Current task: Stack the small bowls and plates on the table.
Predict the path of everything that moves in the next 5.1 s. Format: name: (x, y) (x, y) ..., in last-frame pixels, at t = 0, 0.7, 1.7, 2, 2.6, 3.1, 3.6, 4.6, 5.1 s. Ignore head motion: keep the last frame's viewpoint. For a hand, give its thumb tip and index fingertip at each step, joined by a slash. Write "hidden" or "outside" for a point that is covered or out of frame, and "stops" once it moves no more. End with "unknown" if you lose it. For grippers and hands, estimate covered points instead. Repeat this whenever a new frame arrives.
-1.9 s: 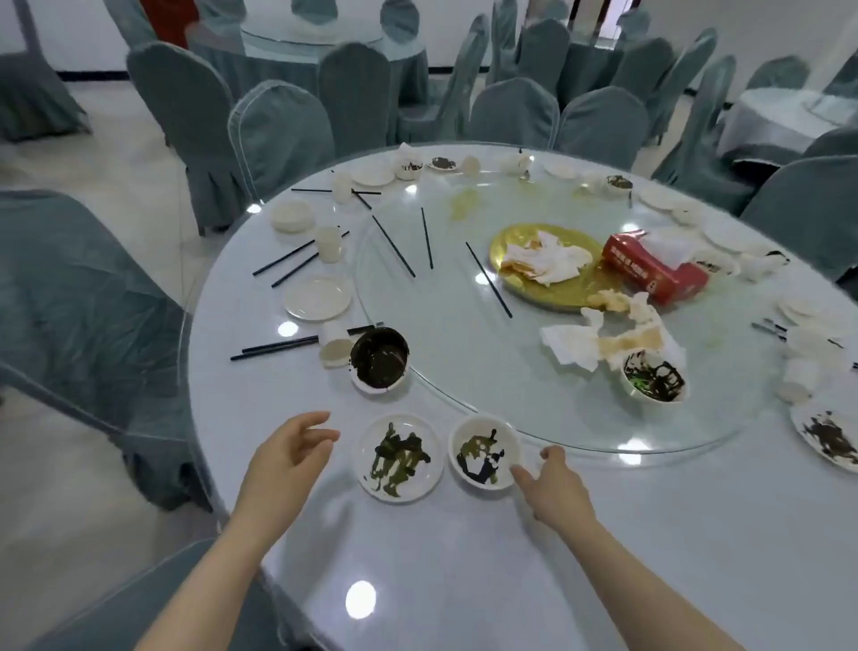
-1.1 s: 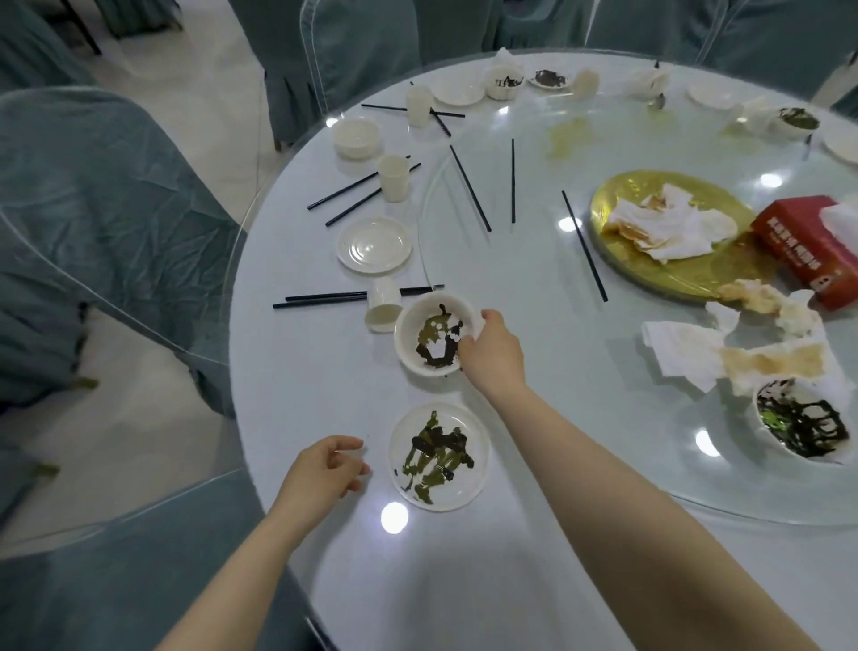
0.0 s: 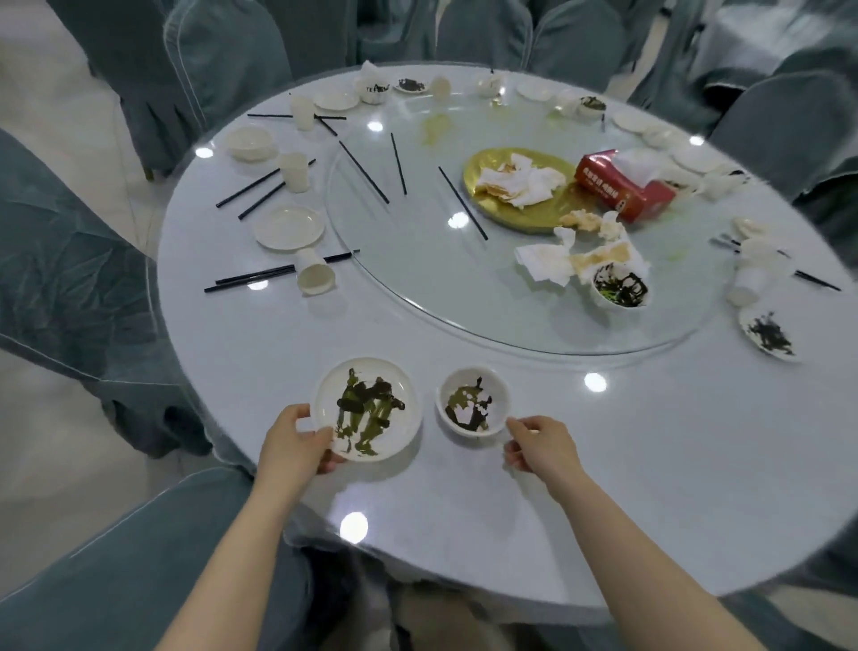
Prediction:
white plate with green vegetable scraps: (366, 409) (480, 542) outside outside outside outside outside outside hidden
white plate with dark sauce and green flecks: (771, 334) (771, 334) (771, 334) (771, 334) (771, 334) (771, 334) (771, 334) outside outside
left hand: (327, 430)/(317, 410) (438, 573)/(428, 541) outside outside outside outside outside outside outside
right hand: (510, 420)/(510, 434) (662, 577)/(648, 570) unknown

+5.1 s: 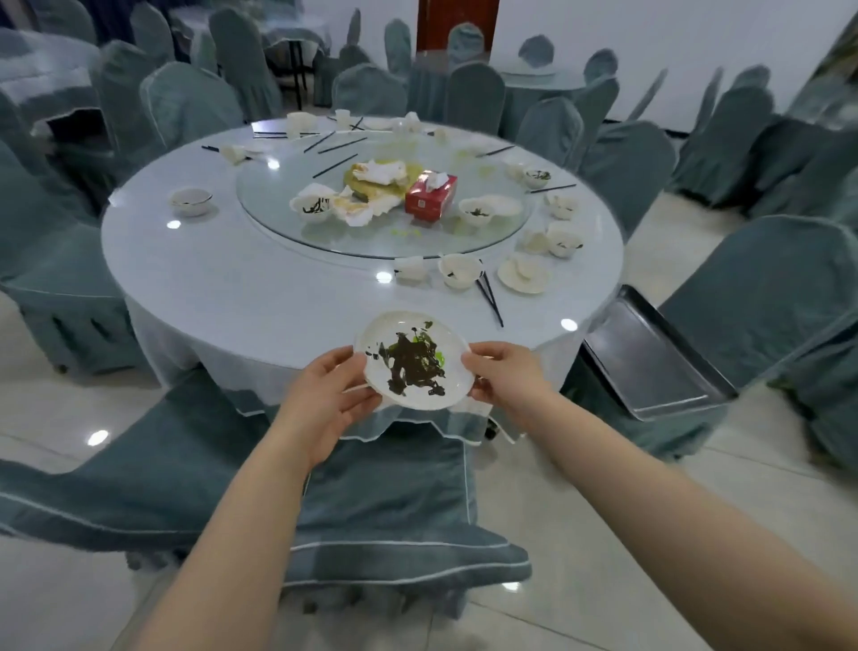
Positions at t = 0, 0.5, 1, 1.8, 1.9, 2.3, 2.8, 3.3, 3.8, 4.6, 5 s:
white plate with dark sauce and green flecks: (414, 360) (579, 325) (514, 292) (472, 255) (472, 256) (472, 261) (474, 254) (477, 224) (482, 210) (504, 211) (524, 213)
white ceramic spoon: (523, 270) (523, 270) (523, 270) (520, 278) (518, 279) (498, 267) stops
small plain white plate: (524, 275) (524, 275) (524, 275) (524, 275) (524, 275) (524, 275) (530, 287) (525, 230) (513, 202) (543, 209) (572, 233)
small plain white plate: (501, 205) (501, 205) (501, 205) (501, 205) (501, 205) (501, 205) (501, 205) (501, 205) (501, 205) (547, 205) hidden
left hand: (364, 355)/(362, 349) (571, 322)/(568, 319) (510, 295)/(503, 291) (470, 258)/(465, 254) (471, 260)/(467, 255) (471, 266)/(467, 261) (471, 256)/(469, 252) (476, 221)/(472, 220) (480, 207)/(478, 204) (501, 209)/(500, 205) (523, 206)/(518, 208)
right hand: (462, 358)/(461, 353) (617, 323)/(614, 322) (585, 287)/(582, 287) (521, 258)/(512, 262) (515, 256)/(510, 260) (516, 258)/(505, 256) (540, 269)/(537, 267) (544, 225)/(548, 223) (529, 204)/(533, 204) (560, 208)/(559, 207) (587, 238)/(592, 235)

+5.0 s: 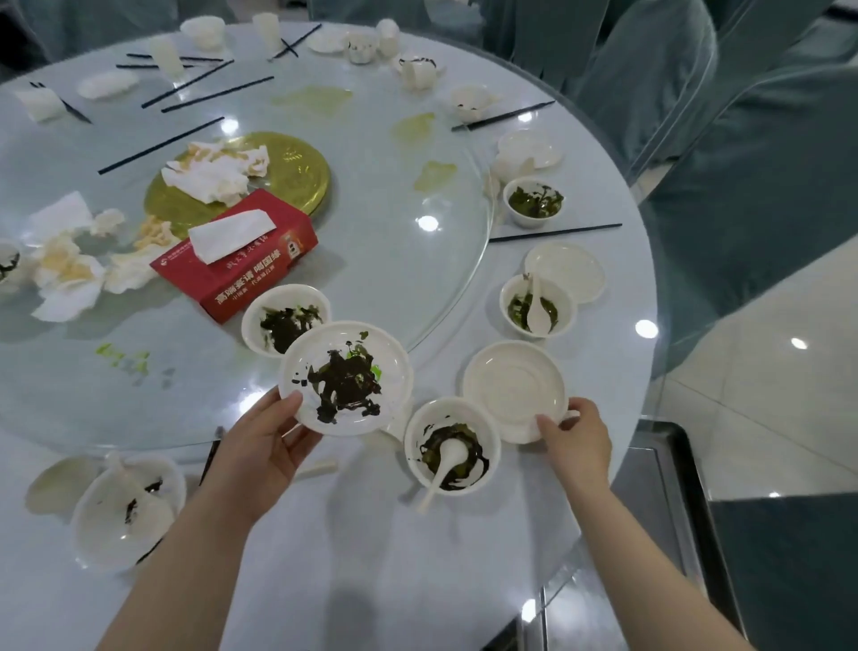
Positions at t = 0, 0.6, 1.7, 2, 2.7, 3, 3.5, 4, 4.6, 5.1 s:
white plate with dark sauce and green flecks: (346, 377) (340, 435) hidden hidden hidden hidden hidden hidden hidden hidden
small plain white plate: (513, 391) (563, 422) outside outside hidden outside outside outside (842, 250) (747, 308)
small plain white plate: (515, 399) (562, 438) hidden hidden hidden hidden hidden hidden hidden hidden
left hand: (302, 394)/(315, 375) (288, 456)/(306, 430) outside outside unknown
right hand: (540, 417)/(561, 404) (583, 466)/(588, 472) outside unknown

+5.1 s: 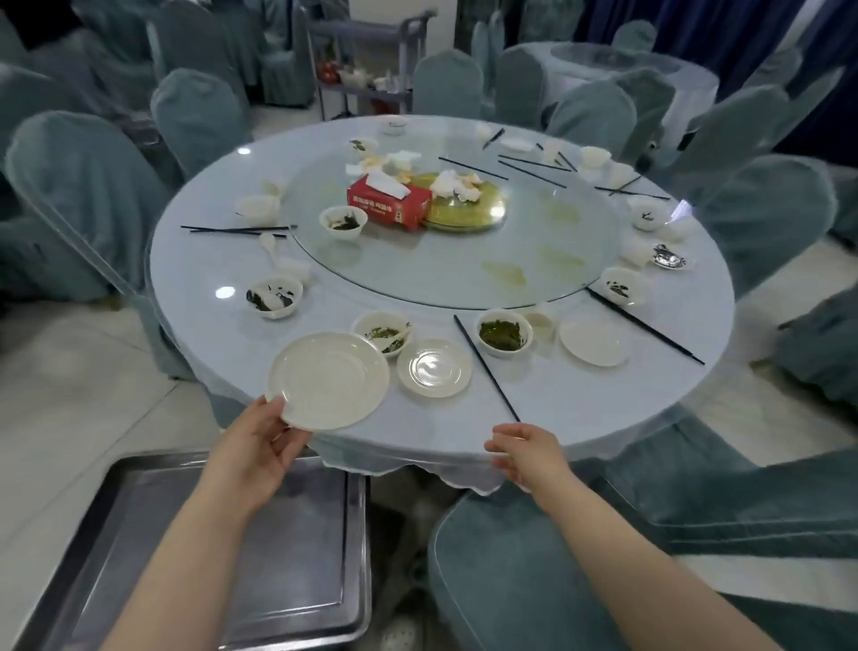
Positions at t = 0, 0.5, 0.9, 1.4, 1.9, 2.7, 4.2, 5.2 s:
small plain white plate: (328, 381) (325, 356) (343, 352) (455, 355) hidden hidden hidden hidden
small plain white plate: (434, 366) (434, 366) (447, 373) (478, 351) (543, 359) (517, 374) hidden hidden
small plain white plate: (595, 340) (595, 340) (595, 340) (595, 340) (595, 340) (608, 353) outside outside
left hand: (285, 398)/(290, 392) (287, 372)/(292, 365) (309, 368)/(315, 355) (429, 355)/(437, 346) (510, 360)/(516, 349) (494, 380)/(496, 369) outside outside
right hand: (493, 442)/(493, 434) (461, 382)/(469, 389) (474, 388)/(476, 392) (519, 361)/(518, 352) (602, 370)/(597, 371) (635, 374)/(637, 373) outside outside

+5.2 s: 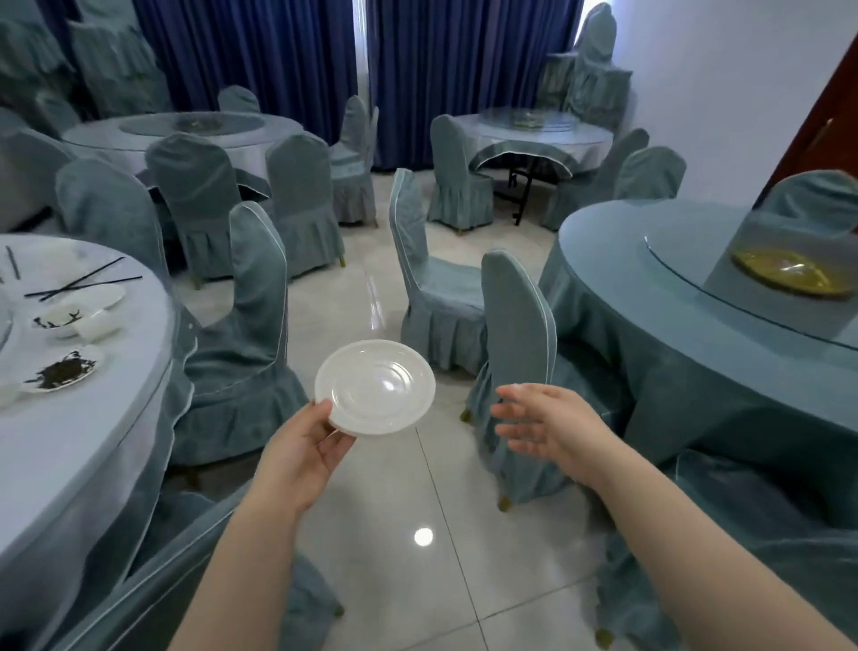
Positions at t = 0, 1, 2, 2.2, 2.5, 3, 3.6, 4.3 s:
small plain white plate: (375, 387) (179, 310) (27, 370) (14, 375) outside outside (10, 290) (116, 274)
white plate with dark brown sauce: (62, 370) (62, 370) (62, 370) (72, 367) (68, 313) (117, 277) (98, 293) (144, 242)
small plain white plate: (94, 297) (94, 297) (94, 297) (94, 297) (94, 297) (94, 297) (94, 297) (148, 244)
left hand: (330, 403)/(341, 400) (160, 328)/(164, 323) (30, 395)/(29, 394) (15, 397)/(10, 401) outside outside (8, 306)/(4, 299) (115, 289)/(109, 284)
right hand: (505, 389)/(496, 395) (285, 262)/(282, 270) (93, 361)/(103, 358) (105, 356)/(101, 352) (105, 309)/(105, 306) (145, 281)/(148, 283) (123, 293)/(123, 295) (171, 239)/(169, 243)

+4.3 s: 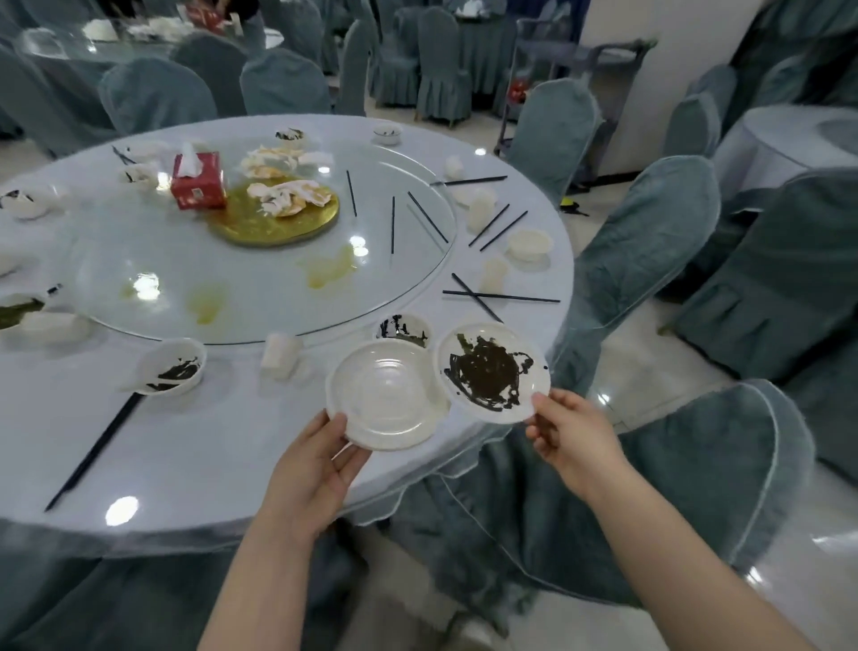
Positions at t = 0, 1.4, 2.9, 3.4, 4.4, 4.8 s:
white plate with dark brown sauce: (491, 372) outside (578, 152) (486, 170) (535, 179) (602, 153)
small plain white plate: (472, 195) (472, 195) (472, 195) (472, 195) (533, 161) (593, 140)
left hand: (348, 419)/(353, 405) outside (589, 162)/(594, 154) (497, 177)/(501, 172) (543, 188)/(544, 180) (606, 156)/(604, 150)
right hand: (530, 398)/(527, 395) outside (617, 147)/(611, 150) (528, 185)/(526, 185) (561, 159)/(559, 163) (627, 129)/(622, 136)

